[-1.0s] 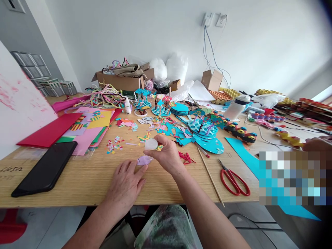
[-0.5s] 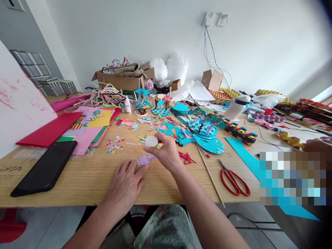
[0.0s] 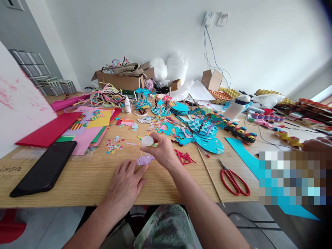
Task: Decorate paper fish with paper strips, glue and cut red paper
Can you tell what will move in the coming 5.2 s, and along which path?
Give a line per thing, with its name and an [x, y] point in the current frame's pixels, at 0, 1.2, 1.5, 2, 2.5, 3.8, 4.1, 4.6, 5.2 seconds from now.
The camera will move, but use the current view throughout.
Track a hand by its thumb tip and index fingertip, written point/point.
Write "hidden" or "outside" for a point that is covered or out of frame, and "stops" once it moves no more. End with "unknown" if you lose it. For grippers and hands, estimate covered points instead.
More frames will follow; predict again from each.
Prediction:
small translucent white glue bottle: [147, 143] [140, 144] [140, 145] [137, 146] [137, 146] [139, 145] [144, 144] [145, 143] [139, 146]
right hand: [141, 148]/[149, 145] [134, 148]/[142, 146] [134, 150]/[142, 147] [130, 149]/[138, 147] [132, 150]/[140, 148] [132, 148]/[141, 146] [137, 148]/[145, 146] [137, 147]/[146, 145] [133, 149]/[141, 147]

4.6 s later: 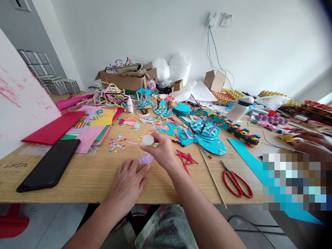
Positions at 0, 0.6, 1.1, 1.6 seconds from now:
small translucent white glue bottle: [147, 142] [142, 145] [150, 142] [154, 144]
right hand: [140, 146]/[149, 145] [135, 148]/[143, 146] [143, 146]/[151, 144] [146, 150]/[153, 148]

